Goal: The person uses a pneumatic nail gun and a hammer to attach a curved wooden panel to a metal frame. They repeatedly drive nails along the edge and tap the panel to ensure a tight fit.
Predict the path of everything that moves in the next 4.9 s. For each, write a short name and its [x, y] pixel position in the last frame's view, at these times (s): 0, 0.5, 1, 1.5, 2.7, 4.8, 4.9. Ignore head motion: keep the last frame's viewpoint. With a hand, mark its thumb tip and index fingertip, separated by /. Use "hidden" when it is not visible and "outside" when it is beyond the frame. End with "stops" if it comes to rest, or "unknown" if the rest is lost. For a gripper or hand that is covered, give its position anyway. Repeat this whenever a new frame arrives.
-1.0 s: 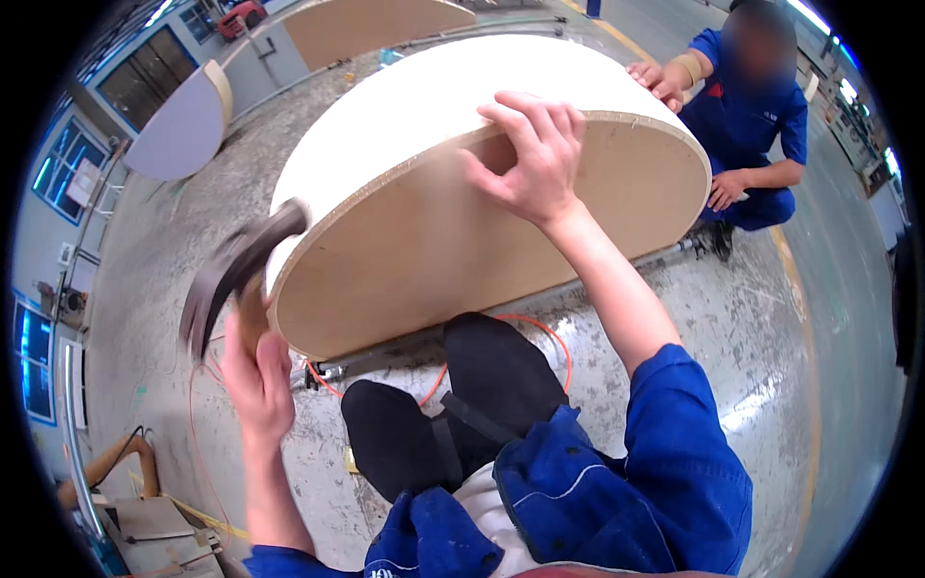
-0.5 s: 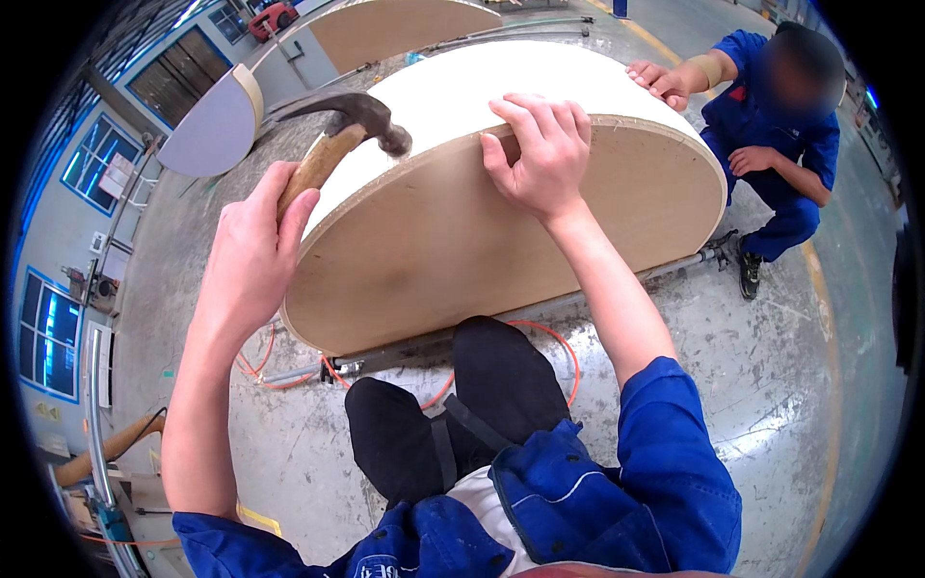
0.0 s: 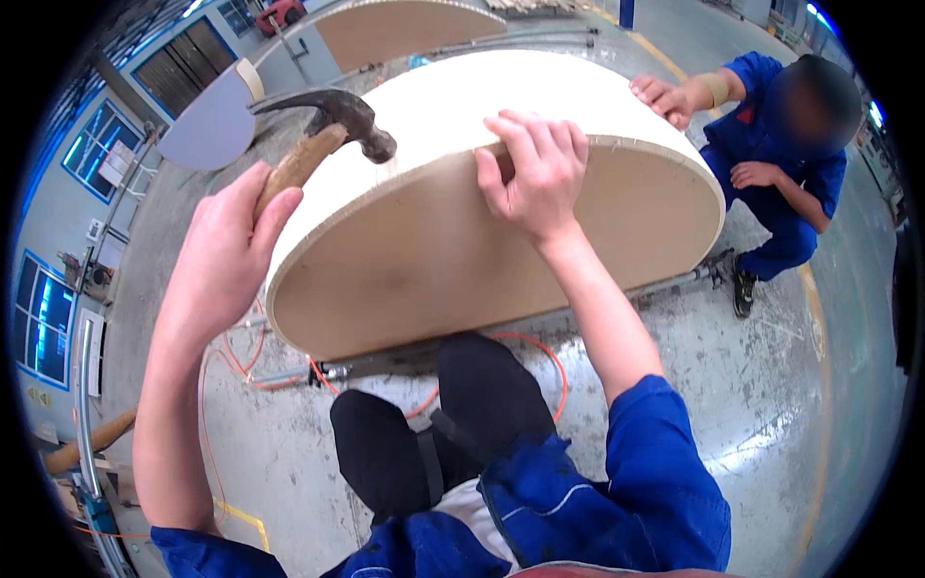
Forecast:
claw hammer with wooden handle: [301, 162] [325, 137] [279, 57] [232, 110] [245, 215] [240, 258] [243, 250]
left hand: [284, 188]/[270, 204] [304, 162]/[286, 174] [301, 109]/[281, 139] [265, 161]/[264, 179] [254, 230]/[247, 258] [250, 267]/[256, 267] [246, 259]/[253, 272]
right hand: [484, 149]/[497, 125] [488, 150]/[499, 123] [490, 153]/[501, 123] [488, 149]/[498, 120] [546, 158]/[573, 120] [486, 170]/[511, 140] [490, 169]/[505, 141]

